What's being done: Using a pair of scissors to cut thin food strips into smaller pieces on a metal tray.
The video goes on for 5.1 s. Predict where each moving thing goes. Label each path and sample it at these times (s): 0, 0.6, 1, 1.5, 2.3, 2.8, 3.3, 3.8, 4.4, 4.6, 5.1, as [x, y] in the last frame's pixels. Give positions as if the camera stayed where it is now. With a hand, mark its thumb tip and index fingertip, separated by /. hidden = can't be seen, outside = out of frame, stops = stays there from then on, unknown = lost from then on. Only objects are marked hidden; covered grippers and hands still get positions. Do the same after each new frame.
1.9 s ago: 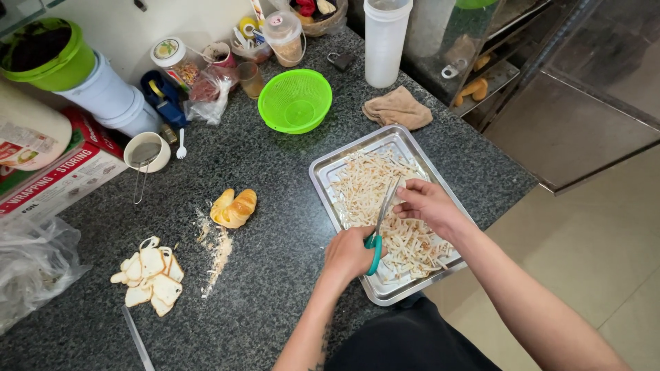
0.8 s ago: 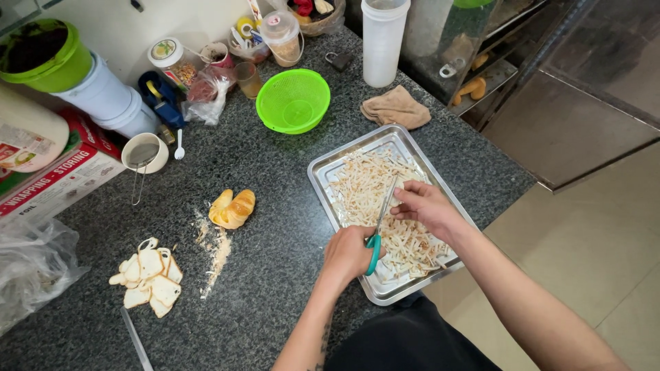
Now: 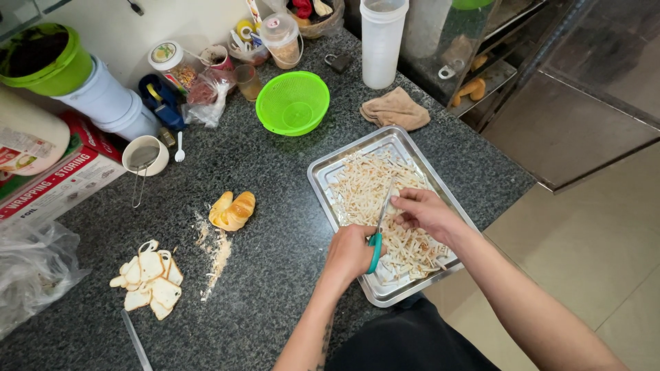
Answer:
left hand: [386, 248]/[376, 252] [382, 246]/[377, 238] [382, 250]/[378, 246] stops
right hand: [392, 200]/[394, 201] [396, 191]/[396, 191] stops

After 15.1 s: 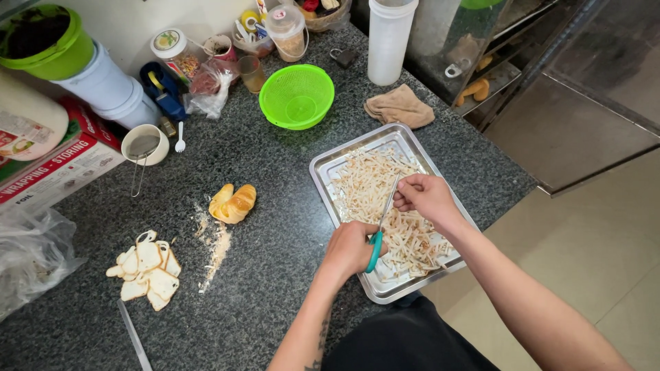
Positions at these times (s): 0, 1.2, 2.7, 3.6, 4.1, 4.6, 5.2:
teal-handled scissors: [379, 229] [352, 212] [310, 213] [311, 201] [308, 197] [290, 199] [304, 196]
white bread slice with hole: [148, 253] [148, 253] [387, 135] [387, 165] [381, 162] [432, 162] [415, 177]
left hand: [384, 248]/[384, 238] [350, 233]/[348, 206] [311, 235]/[294, 202] [309, 225]/[296, 192] [307, 221]/[293, 188] [296, 210]/[278, 191] [314, 213]/[299, 196]
right hand: [401, 184]/[399, 186] [427, 176]/[428, 166] [377, 156]/[404, 141] [391, 177]/[391, 175] [392, 176]/[392, 165] [443, 170]/[438, 165] [422, 182]/[420, 177]

